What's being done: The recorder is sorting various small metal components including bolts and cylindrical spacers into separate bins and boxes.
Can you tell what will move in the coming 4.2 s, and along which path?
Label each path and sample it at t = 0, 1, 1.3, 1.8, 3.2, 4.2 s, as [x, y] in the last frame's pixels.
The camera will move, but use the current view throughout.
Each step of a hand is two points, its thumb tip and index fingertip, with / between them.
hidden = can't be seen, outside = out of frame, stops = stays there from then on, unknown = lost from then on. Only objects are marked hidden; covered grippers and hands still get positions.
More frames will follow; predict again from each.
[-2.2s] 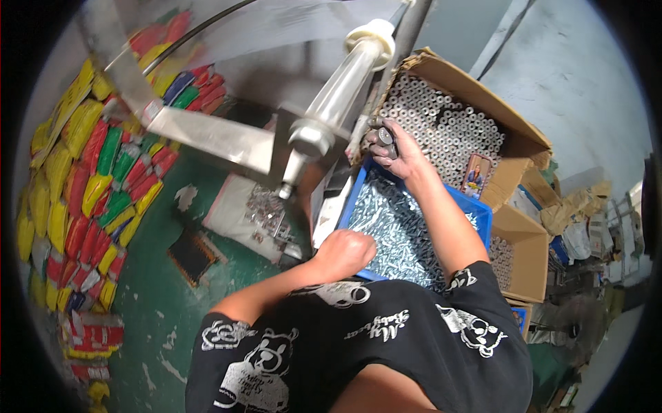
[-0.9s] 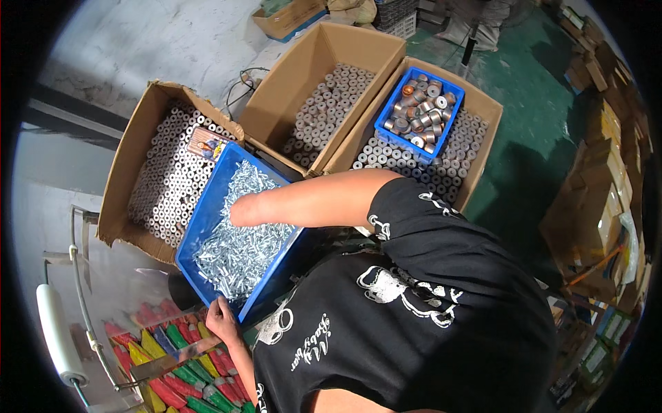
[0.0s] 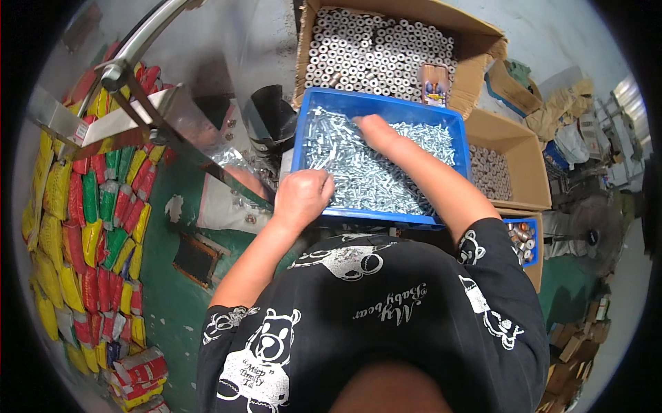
left hand: [331, 178]/[321, 185] [341, 191]/[335, 196] [346, 184]/[342, 188] [319, 178]/[308, 187] stops
right hand: [361, 131]/[356, 126] [372, 123]/[372, 121] [323, 94]/[316, 83] [471, 185]/[465, 179] [513, 225]/[515, 225] [510, 237]/[514, 227]

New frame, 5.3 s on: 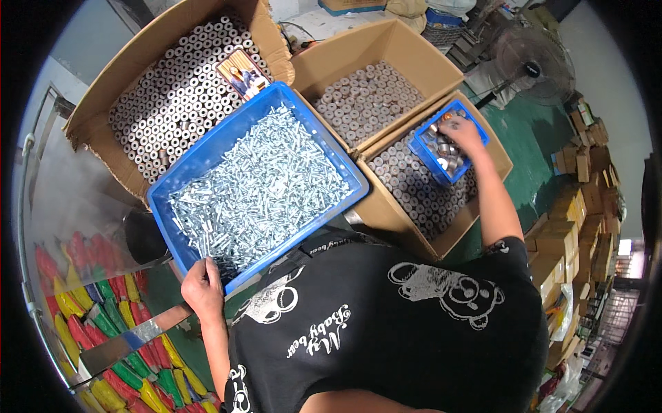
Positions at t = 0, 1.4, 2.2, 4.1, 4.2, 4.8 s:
left hand: [208, 259]/[207, 275] [218, 258]/[219, 268] [209, 258]/[210, 269] [224, 251]/[229, 253] [228, 250]/[231, 253] [209, 259]/[210, 268]
right hand: [444, 129]/[445, 125] [167, 81]/[168, 80] [268, 176]/[259, 169] [175, 185]/[177, 185] [173, 181]/[165, 174] [368, 129]/[355, 127]

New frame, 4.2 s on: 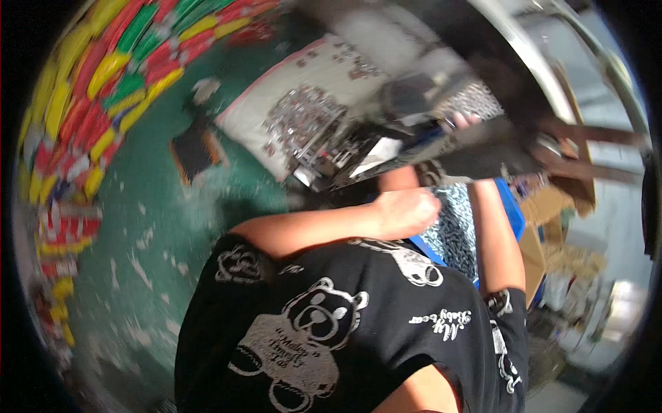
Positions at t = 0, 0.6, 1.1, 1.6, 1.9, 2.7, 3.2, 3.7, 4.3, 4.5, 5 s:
handful of cylindrical metal spacers: hidden hidden [418, 340] [463, 343] [482, 315] [534, 197] hidden hidden hidden hidden hidden
left hand: [436, 222]/[426, 220] [416, 197]/[403, 196] [415, 188]/[402, 183] [413, 190]/[398, 187] [415, 193]/[399, 191] [413, 204]/[399, 203] [421, 206]/[409, 207] [423, 208]/[409, 208] [416, 195]/[401, 192] stops
right hand: [457, 134]/[460, 123] [503, 292]/[501, 282] [417, 342]/[417, 341] [461, 346]/[459, 339] [478, 338]/[476, 343] [539, 195]/[535, 188] [499, 125]/[499, 117] [428, 81]/[430, 75] [450, 231]/[457, 220] [448, 226]/[452, 219] [457, 223]/[458, 215]

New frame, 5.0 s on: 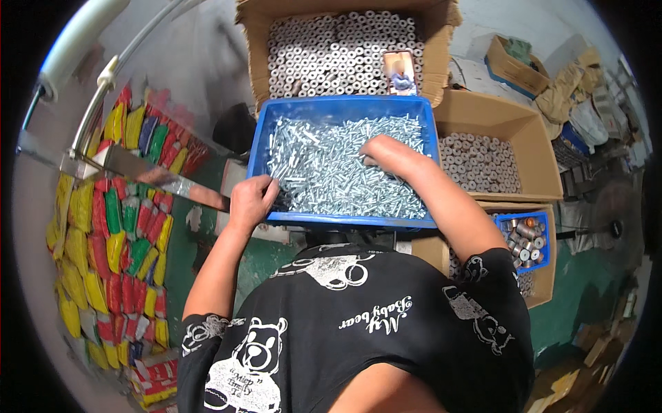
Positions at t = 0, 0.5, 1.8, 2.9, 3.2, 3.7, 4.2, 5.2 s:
handful of cylindrical metal spacers: hidden hidden hidden [513, 243] [499, 213] [464, 157] [418, 100] hidden
right hand: [369, 165]/[364, 159] [372, 113]/[369, 118] [416, 146]/[410, 141] [515, 236]/[509, 234] [529, 221]/[529, 224] [513, 248]/[513, 249] [422, 91]/[420, 97] [246, 99]/[255, 92]

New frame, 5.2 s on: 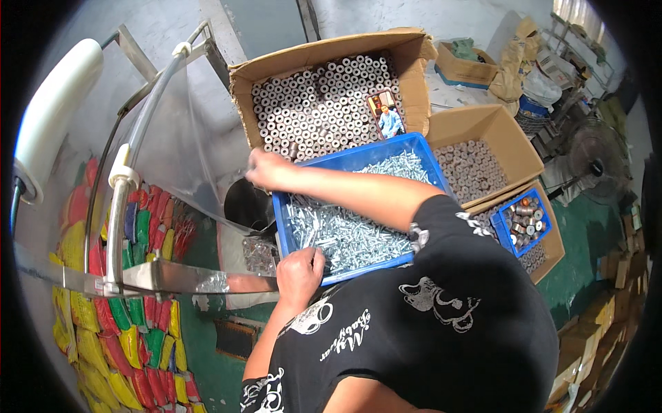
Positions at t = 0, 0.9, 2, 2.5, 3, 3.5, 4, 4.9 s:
handful of cylindrical metal spacers: hidden hidden hidden hidden hidden hidden [503, 251] [513, 241]
left hand: [320, 251]/[311, 263] [311, 249]/[301, 261] [323, 251]/[316, 259] [327, 252]/[319, 260] [330, 252]/[325, 258] [305, 246]/[302, 250] [300, 244]/[295, 252] [299, 245]/[291, 254]
right hand: [250, 170]/[256, 160] [389, 208]/[383, 202] [344, 189]/[346, 189] [345, 190]/[352, 187] [266, 169]/[262, 165] [502, 212]/[495, 207] [503, 251]/[503, 246] [509, 240]/[509, 229]

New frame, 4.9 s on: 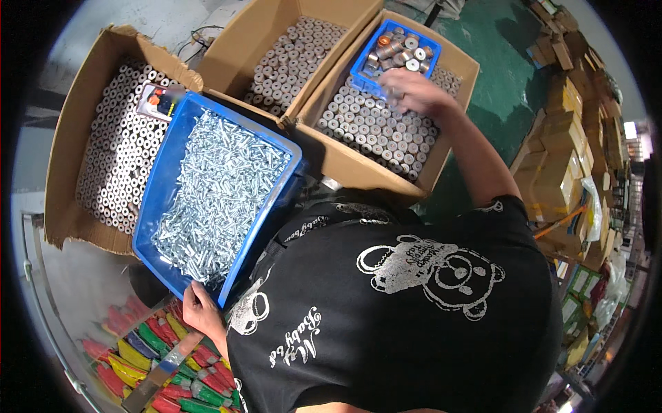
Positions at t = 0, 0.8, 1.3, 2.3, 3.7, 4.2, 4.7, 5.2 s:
handful of cylindrical metal spacers: [394, 94] [361, 107] [312, 89] [210, 67] hidden hidden hidden hidden
grey cylindrical metal spacer: hidden hidden hidden hidden [125, 240] [204, 175] [200, 170] [200, 170]
left hand: [192, 283]/[198, 291] [198, 284]/[205, 298] [206, 287]/[211, 299] [203, 277]/[209, 290] [208, 273]/[214, 279] [200, 277]/[205, 283] stops
right hand: [387, 96]/[378, 85] [350, 90]/[349, 101] [266, 80]/[265, 80] [202, 79]/[212, 80] [129, 254]/[119, 243] [234, 198]/[219, 199] [226, 197]/[227, 197] [213, 199]/[213, 195]

